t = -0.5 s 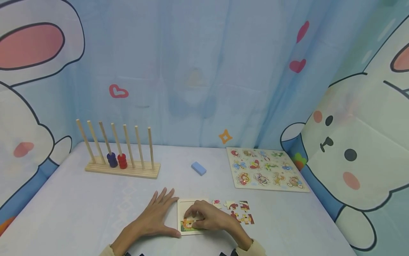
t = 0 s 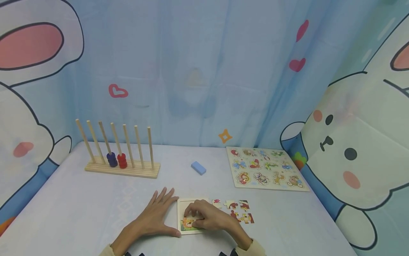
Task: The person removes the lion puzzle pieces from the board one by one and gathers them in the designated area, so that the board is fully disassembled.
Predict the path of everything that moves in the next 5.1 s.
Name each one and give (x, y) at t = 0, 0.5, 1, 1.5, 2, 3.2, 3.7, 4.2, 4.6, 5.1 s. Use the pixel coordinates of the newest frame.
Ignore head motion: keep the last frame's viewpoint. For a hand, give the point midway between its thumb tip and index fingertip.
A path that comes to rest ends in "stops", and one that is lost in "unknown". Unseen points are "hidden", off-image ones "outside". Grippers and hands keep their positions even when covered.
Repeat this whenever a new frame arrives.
puzzle piece with orange lion face and grass: (187, 224) (187, 223) (190, 220) (221, 219) (223, 230) (224, 234) stops
right hand: (200, 218) (199, 218) (204, 210) (232, 211) (233, 221) (228, 211) (211, 216) stops

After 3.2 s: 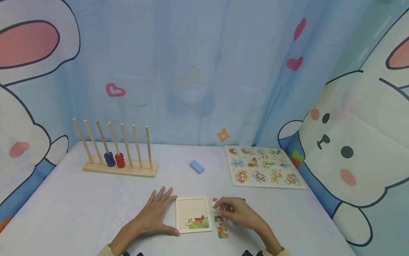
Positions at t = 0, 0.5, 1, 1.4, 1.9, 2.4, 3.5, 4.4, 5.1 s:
puzzle piece with lion body and grass: (194, 223) (194, 223) (194, 223) (194, 223) (194, 223) (194, 223) (194, 224) (222, 212) (238, 229)
right hand: (226, 209) (209, 214) (208, 218) (208, 218) (209, 217) (210, 218) (208, 218) (236, 206) (249, 218)

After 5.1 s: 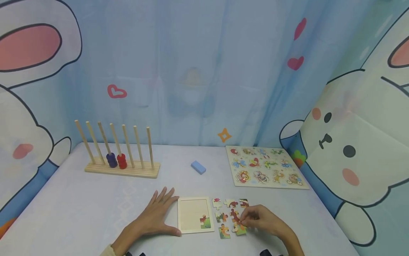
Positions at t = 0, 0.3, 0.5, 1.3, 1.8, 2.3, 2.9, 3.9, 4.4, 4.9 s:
right hand: (251, 219) (251, 220) (251, 220) (243, 210) (218, 208) (216, 212) (215, 211) (215, 215) (214, 216) (222, 209)

